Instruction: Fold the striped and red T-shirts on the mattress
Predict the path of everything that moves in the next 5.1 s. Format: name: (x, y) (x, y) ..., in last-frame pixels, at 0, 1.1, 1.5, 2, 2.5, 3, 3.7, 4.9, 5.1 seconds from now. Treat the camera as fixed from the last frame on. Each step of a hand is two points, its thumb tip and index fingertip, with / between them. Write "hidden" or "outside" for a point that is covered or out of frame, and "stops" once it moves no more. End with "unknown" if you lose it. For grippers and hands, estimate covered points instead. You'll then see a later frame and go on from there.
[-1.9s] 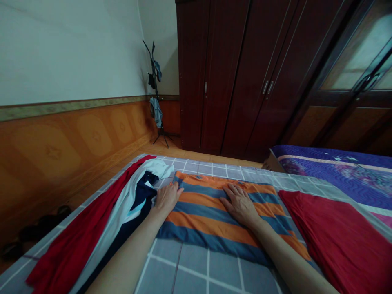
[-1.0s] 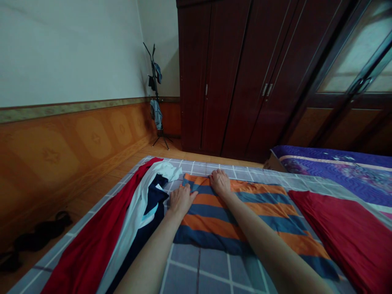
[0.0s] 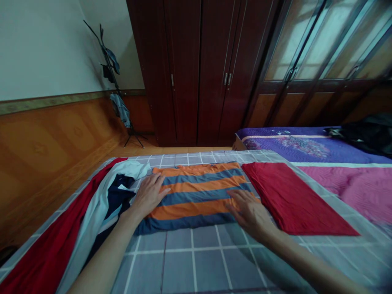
orange and grey striped T-shirt: (197, 194) (197, 194) (195, 201) (192, 203) (194, 202) (191, 205) (188, 206) stops
left hand: (169, 191)/(167, 177) (171, 215)/(181, 218) (227, 189)/(227, 191) (219, 181)/(217, 177) (228, 192)/(220, 176) stops
right hand: (230, 206)/(226, 196) (247, 205)/(245, 205) (229, 173)/(230, 174) (229, 170)/(230, 173) (232, 173)/(233, 178) (231, 169)/(231, 175) (231, 170)/(231, 172) (251, 200)/(255, 201) (256, 200)/(256, 201)

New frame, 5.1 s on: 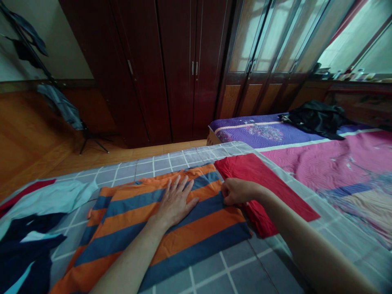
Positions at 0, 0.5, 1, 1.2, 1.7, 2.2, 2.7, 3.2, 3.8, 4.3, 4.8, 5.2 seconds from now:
orange and grey striped T-shirt: (157, 222) (159, 221) (159, 221) (159, 221) (163, 216) (163, 214) (164, 211) (172, 209) stops
left hand: (198, 198)/(193, 181) (193, 196)/(193, 182) (205, 183)/(204, 173) (200, 176)/(200, 168) (197, 168)/(196, 172) (199, 171)/(200, 171) (200, 168)/(202, 168) (191, 181)/(193, 182) (166, 194)/(160, 179) (130, 195)/(126, 181) (161, 230)/(158, 205) (73, 253)/(80, 247)
right hand: (229, 204)/(230, 206) (194, 212)/(194, 189) (191, 213)/(195, 188) (191, 213)/(195, 188) (191, 212)/(194, 189) (192, 213)/(192, 193) (192, 213)/(191, 193) (190, 212)/(190, 193) (192, 211)/(190, 194) (192, 211)/(190, 193) (190, 214)/(190, 192) (190, 212)/(193, 188)

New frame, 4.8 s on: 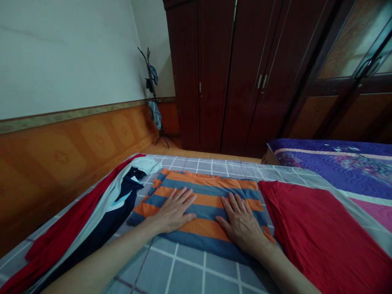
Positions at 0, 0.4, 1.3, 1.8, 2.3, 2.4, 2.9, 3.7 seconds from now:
left hand: (192, 213)/(194, 195) (146, 196)/(148, 196) (133, 218)/(131, 221) (147, 206)/(152, 195) (165, 215)/(172, 199) (179, 207)/(188, 194) (193, 192)/(194, 179) (195, 196)/(198, 184)
right hand: (218, 216)/(223, 198) (218, 215)/(227, 196) (158, 205)/(164, 192) (152, 211)/(162, 193) (231, 222)/(236, 205) (208, 220)/(212, 202) (219, 190)/(226, 181) (189, 221)/(195, 200)

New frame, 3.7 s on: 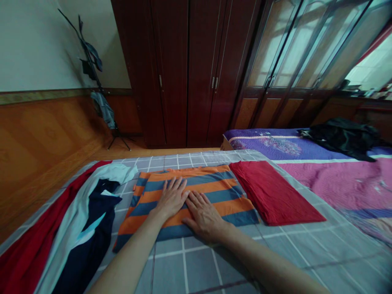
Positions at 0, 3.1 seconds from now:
orange and grey striped T-shirt: (186, 198) (160, 199)
left hand: (186, 190)/(185, 178) (130, 184)/(138, 187)
right hand: (188, 213)/(188, 193) (125, 203)/(128, 195)

